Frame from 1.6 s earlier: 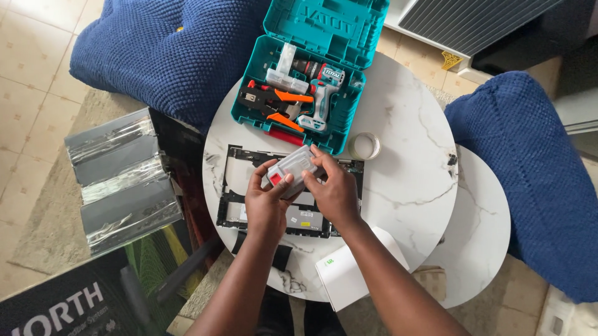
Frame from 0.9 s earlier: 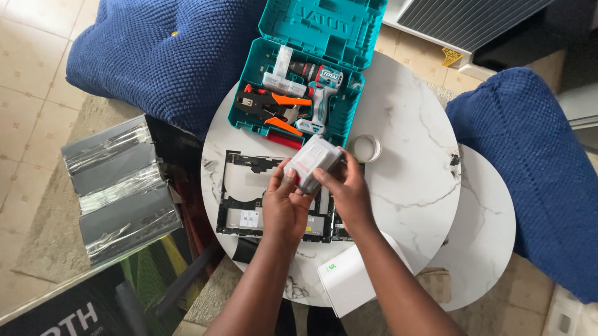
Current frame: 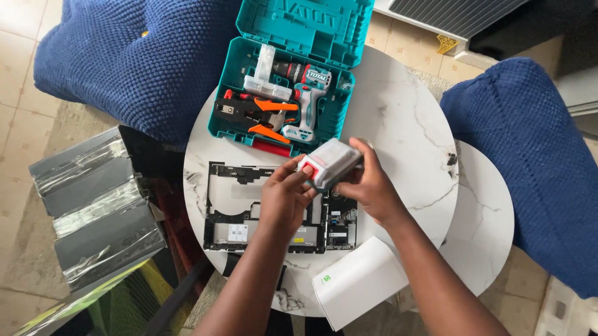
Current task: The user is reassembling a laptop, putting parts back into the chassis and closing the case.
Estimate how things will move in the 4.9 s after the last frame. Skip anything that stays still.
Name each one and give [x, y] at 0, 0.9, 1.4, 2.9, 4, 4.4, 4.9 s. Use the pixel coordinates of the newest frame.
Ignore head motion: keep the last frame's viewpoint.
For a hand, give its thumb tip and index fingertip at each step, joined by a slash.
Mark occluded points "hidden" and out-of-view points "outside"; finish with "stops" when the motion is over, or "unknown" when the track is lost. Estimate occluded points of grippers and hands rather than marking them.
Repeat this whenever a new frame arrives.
grey drill battery pack with red button: [330, 163] [327, 135] [322, 112] [323, 124] [323, 124] hidden hidden
left hand: [305, 168]/[306, 156] [281, 160]/[281, 152] [274, 182]/[279, 176] [294, 269]/[288, 239] outside unknown
right hand: [336, 188]/[350, 142] [324, 138]/[340, 136] [315, 118]/[341, 112] [306, 245]/[306, 225] outside unknown

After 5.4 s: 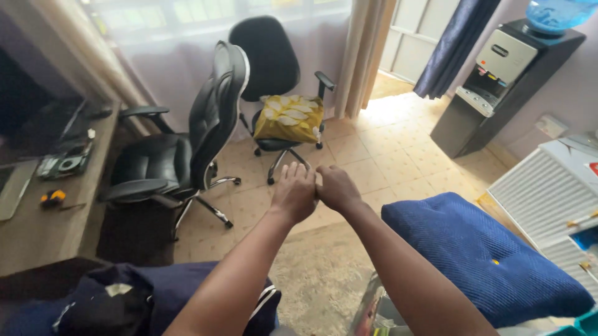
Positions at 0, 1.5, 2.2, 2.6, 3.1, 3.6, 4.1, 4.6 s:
orange and black tape measure: [52, 198] [52, 198] [52, 198] [52, 198] [57, 194] [68, 199] [47, 213] [38, 276]
left hand: [315, 188]/[311, 166] [146, 139]/[124, 131] [42, 183]/[19, 178] [23, 220]/[2, 215] [52, 198]/[27, 202] [63, 199]/[48, 205] [39, 213]/[28, 222] [33, 276]/[29, 286]
right hand: [315, 179]/[318, 167] [146, 137]/[144, 126] [43, 180]/[38, 175] [41, 207]/[21, 200] [58, 190]/[32, 183] [67, 188]/[40, 184] [43, 197]/[16, 196] [37, 253]/[1, 265]

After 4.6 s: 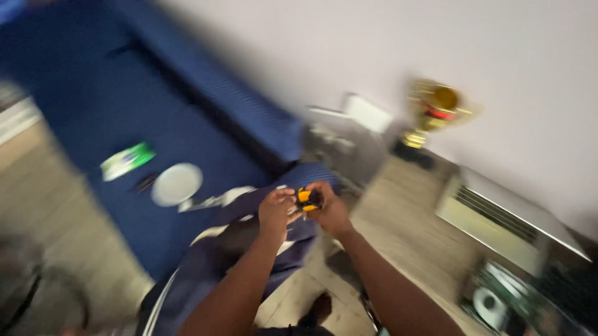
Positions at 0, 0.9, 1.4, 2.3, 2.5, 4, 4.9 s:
orange and black tape measure: [309, 199] outside outside outside outside outside outside
left hand: [293, 199]/[292, 192] outside outside outside outside outside outside
right hand: [307, 211]/[311, 187] outside outside outside outside outside outside

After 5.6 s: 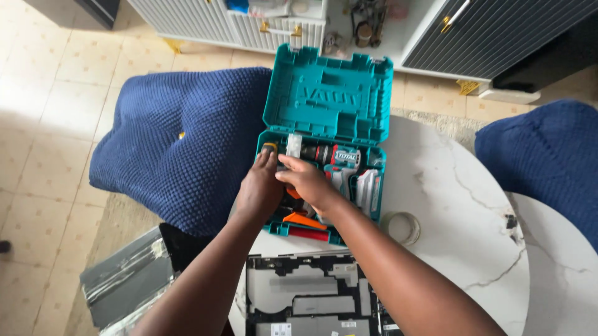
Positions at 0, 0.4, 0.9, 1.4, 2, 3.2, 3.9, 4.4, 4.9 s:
teal TOTAL tool case: [324, 149] [324, 149] [325, 150] [327, 144] [317, 183] [310, 191] stops
left hand: [278, 174]/[272, 151] [283, 185]/[279, 159] [281, 183]/[279, 158] [278, 179]/[277, 154] [241, 166]/[258, 150] [264, 236]/[232, 214] [263, 230]/[267, 206] stops
right hand: [278, 173]/[278, 155] [359, 139]/[368, 121] [377, 124]/[380, 121] [378, 127]/[379, 117] [390, 151]/[391, 134] [354, 237]/[375, 246] [354, 233]/[354, 208] stops

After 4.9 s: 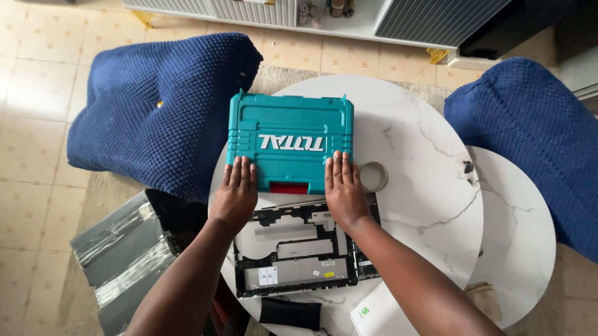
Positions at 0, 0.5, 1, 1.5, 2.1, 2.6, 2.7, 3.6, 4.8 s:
teal TOTAL tool case: [291, 143] [289, 152] [289, 152] [289, 149] [291, 153] [293, 167] [307, 230] outside hidden
left hand: [249, 185]/[250, 163] [301, 270]/[300, 262] [283, 219]/[286, 195] [274, 223]/[278, 201] [282, 210]/[288, 191] [284, 171]/[295, 151] [292, 221]/[305, 198] outside unknown
right hand: [335, 183]/[332, 158] [335, 275]/[332, 242] [302, 231]/[297, 202] [288, 225]/[283, 207] [295, 209]/[289, 205] [302, 179]/[296, 179] [310, 235]/[308, 239] outside unknown

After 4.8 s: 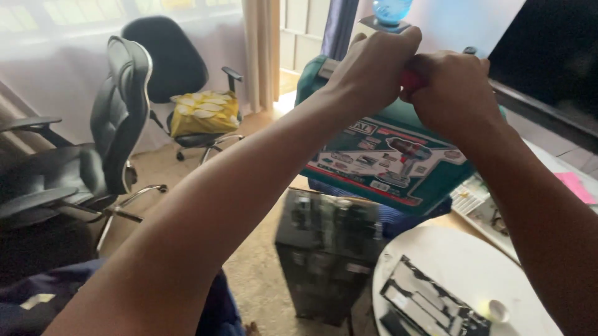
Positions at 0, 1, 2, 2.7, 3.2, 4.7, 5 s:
teal TOTAL tool case: [388, 145] [277, 88] [331, 54] [378, 66] [390, 93] [390, 114] [392, 114]
left hand: [406, 64]/[405, 50] [277, 55]/[281, 49] [336, 39]/[340, 36] [383, 57]/[385, 57] [394, 87]/[396, 90] [384, 112]/[393, 114] [380, 113]/[387, 115]
right hand: [404, 87]/[412, 72] [284, 63]/[283, 63] [338, 45]/[338, 43] [377, 64]/[382, 65] [389, 95]/[389, 97] [385, 111]/[389, 113] [382, 109]/[389, 111]

